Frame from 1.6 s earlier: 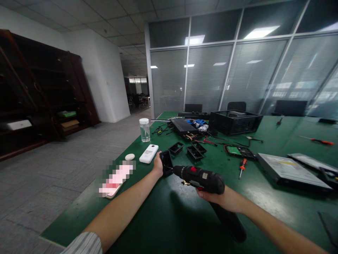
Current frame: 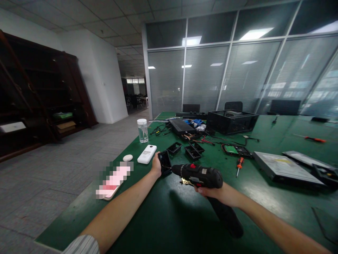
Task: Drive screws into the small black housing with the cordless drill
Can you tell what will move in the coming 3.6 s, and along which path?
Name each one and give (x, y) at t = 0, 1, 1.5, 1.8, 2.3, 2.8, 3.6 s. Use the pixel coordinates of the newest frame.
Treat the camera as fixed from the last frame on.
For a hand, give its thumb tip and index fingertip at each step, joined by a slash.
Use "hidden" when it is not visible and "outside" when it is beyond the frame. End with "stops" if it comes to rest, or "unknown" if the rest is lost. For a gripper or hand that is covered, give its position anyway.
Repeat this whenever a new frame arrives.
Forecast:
black cordless drill: (202, 177) (216, 181) (204, 179) (204, 179) (204, 179) (204, 178) (204, 186)
right hand: (198, 190)/(198, 192) (212, 191)/(206, 191) (200, 192)/(199, 189) (200, 192)/(199, 189) (200, 192)/(199, 189) (200, 190)/(199, 189) (204, 202)/(193, 181)

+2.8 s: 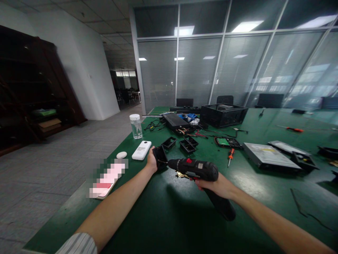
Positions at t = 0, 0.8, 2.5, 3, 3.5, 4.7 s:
black cordless drill: (199, 171) (199, 178) (200, 174) (200, 173) (203, 173) (200, 173)
right hand: (196, 183)/(194, 181) (199, 193)/(189, 174) (199, 190)/(193, 184) (197, 188)/(193, 185) (200, 188)/(196, 186) (198, 188)/(193, 185)

